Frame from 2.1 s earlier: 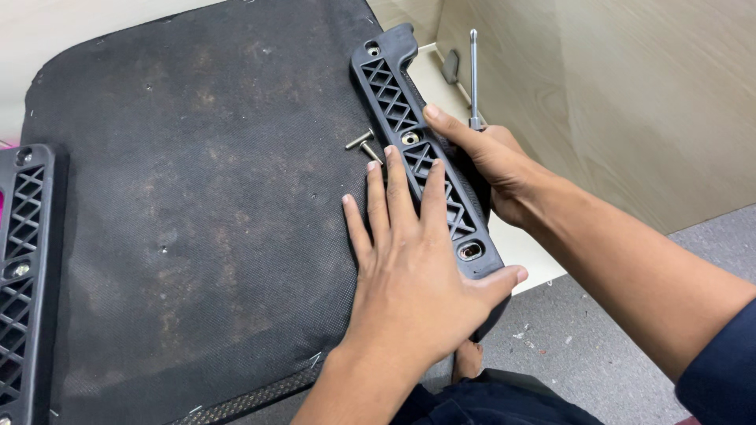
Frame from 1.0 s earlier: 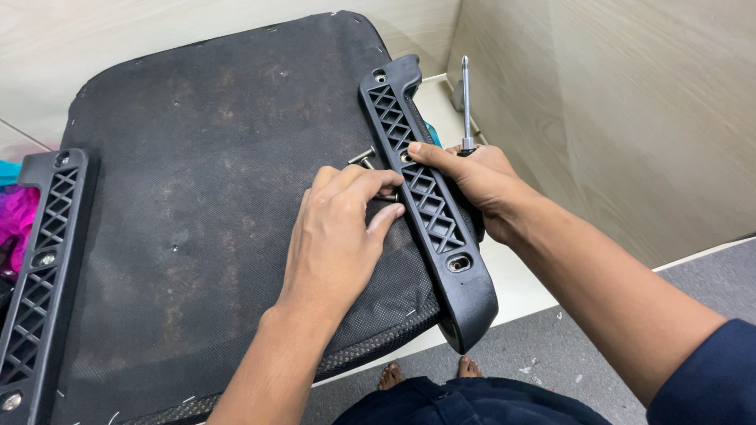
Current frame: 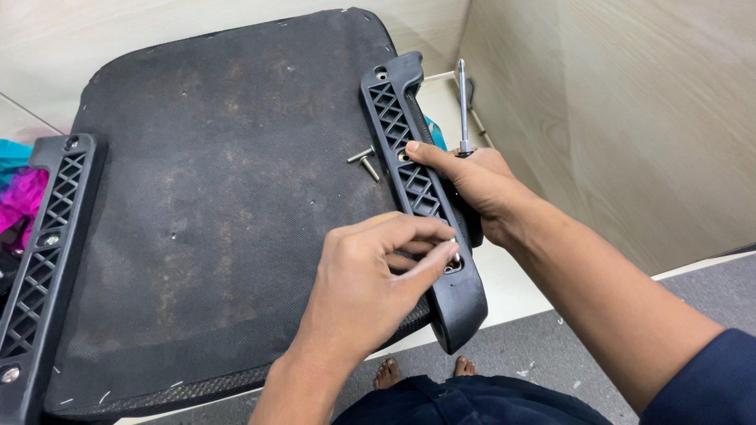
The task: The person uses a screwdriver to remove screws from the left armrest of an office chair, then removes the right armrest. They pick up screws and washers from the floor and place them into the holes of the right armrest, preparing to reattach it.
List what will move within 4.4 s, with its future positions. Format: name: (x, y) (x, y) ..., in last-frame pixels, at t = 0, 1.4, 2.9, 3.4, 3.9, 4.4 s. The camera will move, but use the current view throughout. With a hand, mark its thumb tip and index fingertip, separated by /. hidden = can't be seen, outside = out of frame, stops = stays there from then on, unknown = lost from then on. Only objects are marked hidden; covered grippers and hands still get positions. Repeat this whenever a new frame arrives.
left hand: (447, 250)/(453, 233) (449, 257)/(453, 254) (471, 277)/(468, 263) (467, 272)/(471, 256) (476, 272)/(450, 262) (478, 282)/(446, 259)

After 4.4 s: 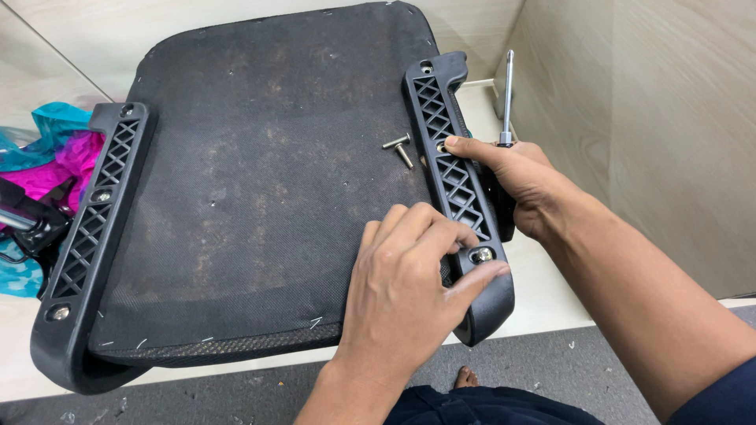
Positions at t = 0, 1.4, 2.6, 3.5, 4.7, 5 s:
screwdriver with black handle: (507, 128) (503, 130) (506, 136) (498, 133) (466, 120) (467, 122)
left hand: (499, 271)/(469, 246) (492, 264)/(488, 253) (489, 280)/(483, 245) (465, 224)/(464, 204) (433, 135)/(417, 95) (432, 137)/(416, 97)
right hand: (451, 145)/(458, 168) (450, 147)/(457, 172) (453, 149)/(457, 173) (446, 146)/(447, 171) (441, 118)/(429, 161) (442, 121)/(430, 160)

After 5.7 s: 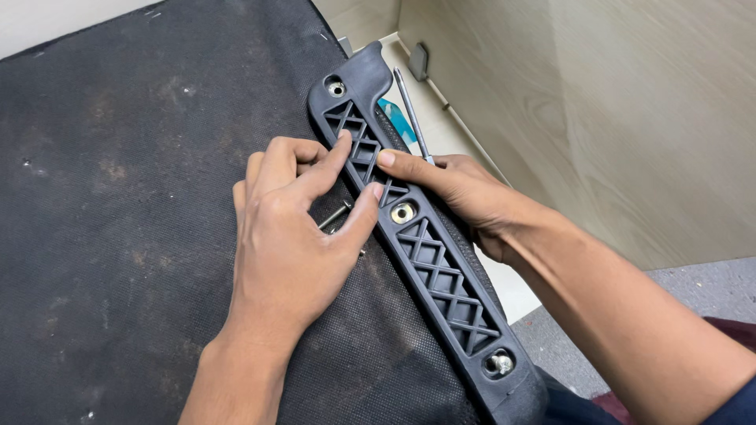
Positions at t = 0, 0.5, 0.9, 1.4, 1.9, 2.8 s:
black plastic lattice armrest: (421, 244) (417, 246) (423, 244) (433, 231) (420, 239) (424, 232)
screwdriver with black handle: (424, 149) (420, 152) (424, 147) (434, 136) (428, 143) (435, 135)
silver bolt: (333, 216) (333, 216) hidden hidden hidden (285, 77)
left hand: (378, 196)/(346, 141) (370, 205)/(351, 159) (343, 213)/(335, 176) (317, 126)/(308, 119) (305, 72)/(301, 70) (271, 57)/(267, 48)

